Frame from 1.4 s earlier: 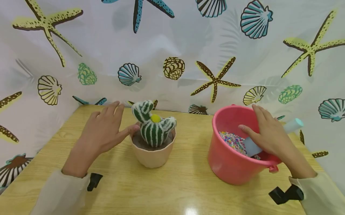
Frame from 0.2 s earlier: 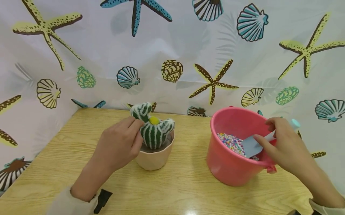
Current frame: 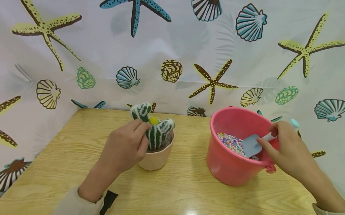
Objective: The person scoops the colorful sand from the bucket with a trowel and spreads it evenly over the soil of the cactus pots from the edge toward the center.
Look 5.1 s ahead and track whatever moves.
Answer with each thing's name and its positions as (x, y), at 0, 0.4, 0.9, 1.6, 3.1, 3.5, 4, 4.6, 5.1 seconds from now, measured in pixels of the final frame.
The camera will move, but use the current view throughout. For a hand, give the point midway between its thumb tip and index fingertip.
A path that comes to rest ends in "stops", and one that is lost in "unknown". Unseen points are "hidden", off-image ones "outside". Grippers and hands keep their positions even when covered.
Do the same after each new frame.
light blue trowel: (266, 139) (266, 139) (266, 139) (266, 139) (261, 131) (265, 125) (261, 127) (257, 130) (250, 131)
left hand: (141, 129) (155, 135) (170, 142) (187, 140) (208, 127) stops
right hand: (247, 134) (254, 137) (271, 139) (261, 127) (248, 112) (254, 106) (247, 110) (248, 111) (241, 113)

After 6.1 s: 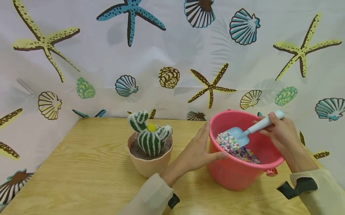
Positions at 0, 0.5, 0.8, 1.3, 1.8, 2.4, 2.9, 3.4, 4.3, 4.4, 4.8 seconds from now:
light blue trowel: (250, 130) (251, 127) (253, 126) (255, 123) (252, 120) (245, 118) (241, 117) (241, 117) (241, 116) (242, 115) (239, 116)
pink bucket of colorful sand: (243, 151) (243, 151) (243, 151) (243, 151) (243, 151) (243, 151) (243, 152) (245, 151) (257, 150) stops
right hand: (250, 112) (252, 111) (254, 109) (257, 108) (255, 106) (250, 105) (246, 105) (246, 103) (247, 104) (247, 103) (245, 105)

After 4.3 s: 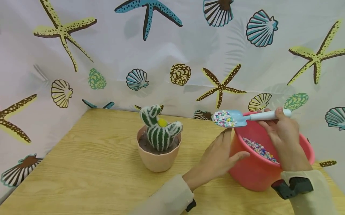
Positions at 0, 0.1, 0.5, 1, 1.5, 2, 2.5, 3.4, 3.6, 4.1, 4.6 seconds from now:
light blue trowel: (251, 118) (252, 117) (249, 118) (241, 117) (232, 118) (222, 118) (215, 120) (206, 123) (205, 123) (203, 124) (202, 123)
left hand: (224, 134) (221, 135) (208, 138) (185, 138) (148, 129) (138, 127) (143, 133) stops
right hand: (258, 106) (258, 106) (255, 107) (250, 105) (241, 106) (231, 106) (225, 107) (209, 108) (207, 108) (204, 106) (202, 106)

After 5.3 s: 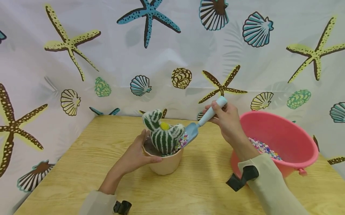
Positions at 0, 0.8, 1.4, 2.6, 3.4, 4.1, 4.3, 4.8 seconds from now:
light blue trowel: (201, 122) (203, 122) (221, 119) (259, 109) (288, 111) (289, 121) (290, 123) (287, 126)
left hand: (147, 139) (147, 139) (147, 139) (155, 149) (187, 151) (203, 139) (207, 136) (212, 132)
right hand: (198, 105) (201, 105) (223, 101) (261, 91) (289, 93) (284, 102) (284, 104) (280, 108)

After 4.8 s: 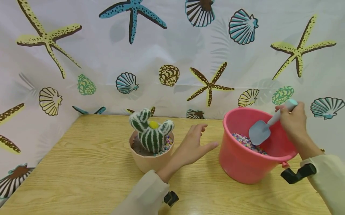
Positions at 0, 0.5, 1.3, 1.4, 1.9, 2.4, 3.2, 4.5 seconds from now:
light blue trowel: (271, 122) (268, 123) (268, 126) (267, 127) (263, 128) (262, 129) (257, 123) (262, 126)
left hand: (200, 130) (207, 125) unknown
right hand: (265, 105) (260, 105) (263, 109) (262, 109) (258, 109) (256, 109) (250, 106) (259, 109)

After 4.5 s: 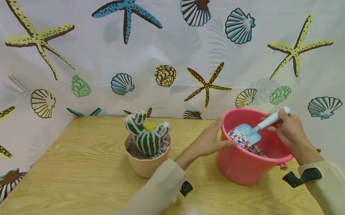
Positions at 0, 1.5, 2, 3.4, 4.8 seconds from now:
light blue trowel: (259, 127) (264, 119) (267, 121) (260, 120) (232, 124)
left hand: (217, 126) (217, 124) (213, 129) (187, 133) (153, 140)
right hand: (256, 109) (264, 104) (269, 107) (265, 107) (240, 111)

